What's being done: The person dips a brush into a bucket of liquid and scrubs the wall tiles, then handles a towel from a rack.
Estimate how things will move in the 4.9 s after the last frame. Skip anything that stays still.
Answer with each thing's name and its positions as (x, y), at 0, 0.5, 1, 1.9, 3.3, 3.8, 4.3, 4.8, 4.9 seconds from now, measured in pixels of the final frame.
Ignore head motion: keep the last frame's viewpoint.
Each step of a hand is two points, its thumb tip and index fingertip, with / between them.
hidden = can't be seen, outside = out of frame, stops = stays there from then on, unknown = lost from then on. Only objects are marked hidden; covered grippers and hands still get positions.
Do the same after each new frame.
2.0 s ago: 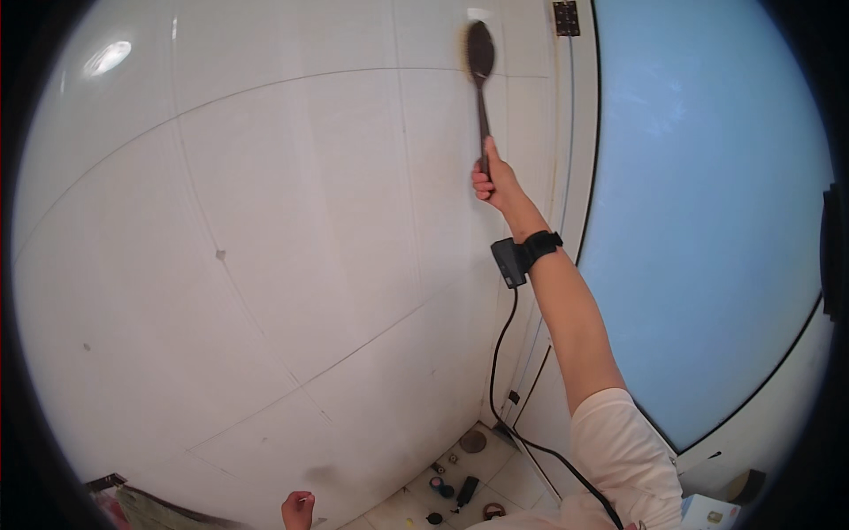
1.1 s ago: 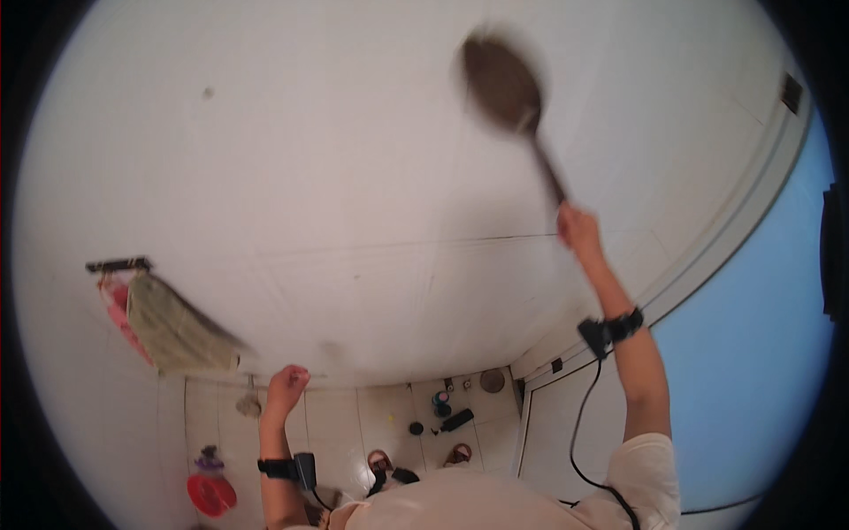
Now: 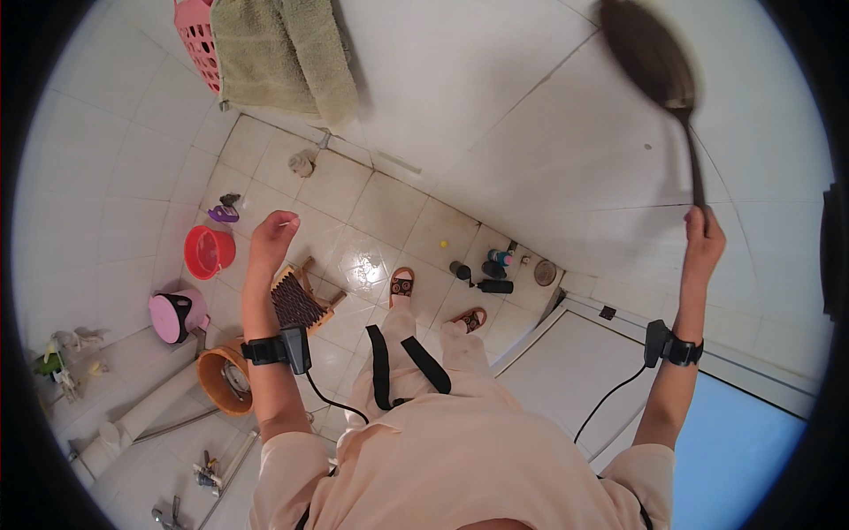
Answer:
long-handled dark brown scrub brush: (674, 101) (562, 138) (549, 183) (773, 143) hidden hidden (642, 80) outside outside
left hand: (296, 220)/(294, 218) (273, 229)/(272, 227) (276, 262)/(275, 257) (314, 263)/(312, 256) (347, 220)/(341, 213) (325, 159)/(323, 152) (314, 126)/(312, 120) (311, 123)/(310, 119) (304, 122)/(302, 118)
right hand: (687, 206)/(686, 213) (630, 210)/(642, 218) (601, 222)/(613, 226) (749, 237)/(740, 243) unknown

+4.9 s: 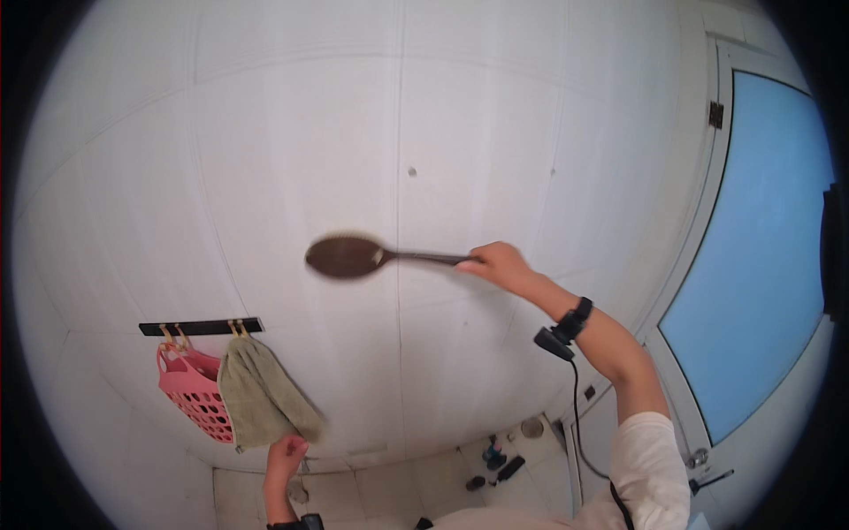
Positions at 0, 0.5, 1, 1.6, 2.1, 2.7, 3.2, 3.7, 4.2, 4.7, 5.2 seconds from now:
long-handled dark brown scrub brush: (379, 256) (292, 160) (637, 39) (644, 177) (561, 316) (490, 395) outside outside outside stops
left hand: (305, 446)/(301, 445) (309, 443)/(303, 442) (315, 439)/(308, 435) (425, 403)/(422, 402) (475, 402)/(472, 402) (471, 438)/(466, 439) outside outside outside (372, 510)/(376, 509) (475, 486)/(475, 487)
right hand: (462, 263)/(479, 265) (391, 155)/(422, 165) (624, 70)/(614, 93) (643, 184)/(633, 205) (612, 318)/(618, 318) (530, 394)/(541, 393) outside/(362, 529) (427, 501)/(424, 498) (447, 489)/(452, 487) (514, 490)/(518, 492) (548, 482)/(549, 485)

